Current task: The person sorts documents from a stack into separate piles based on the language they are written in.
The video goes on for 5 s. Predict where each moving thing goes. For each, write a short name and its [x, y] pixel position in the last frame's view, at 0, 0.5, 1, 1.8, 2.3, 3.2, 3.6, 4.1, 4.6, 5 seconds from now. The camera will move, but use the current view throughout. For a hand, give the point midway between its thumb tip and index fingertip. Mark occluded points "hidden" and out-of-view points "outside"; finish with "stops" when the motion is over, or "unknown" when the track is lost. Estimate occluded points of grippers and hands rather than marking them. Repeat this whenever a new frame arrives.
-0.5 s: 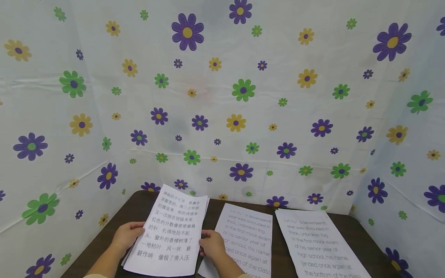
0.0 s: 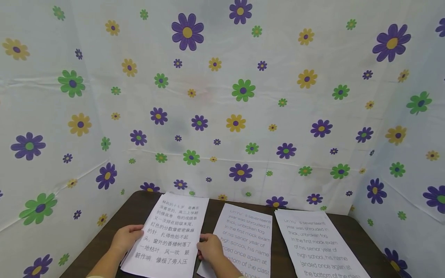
left hand: [140, 232] [136, 230] [134, 223] [165, 218] [180, 217] [199, 216] [205, 224] [209, 235] [210, 241] [209, 243]
right hand: [197, 244] [194, 244] [194, 236] [207, 229] [223, 226] [260, 227] [271, 235] [276, 246] [272, 248] [267, 248]

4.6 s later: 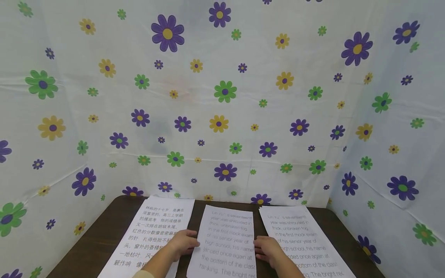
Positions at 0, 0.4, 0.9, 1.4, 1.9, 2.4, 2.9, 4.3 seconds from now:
white sheet with English text: [225, 242] [225, 239] [220, 231] [226, 221] [242, 217] [261, 219] [275, 225] [299, 242]
left hand: [196, 242] [196, 243] [190, 234] [195, 227] [211, 222] [230, 225] [246, 230] [276, 256]
right hand: [257, 244] [252, 244] [248, 240] [257, 230] [273, 227] [292, 230] [307, 235] [333, 254]

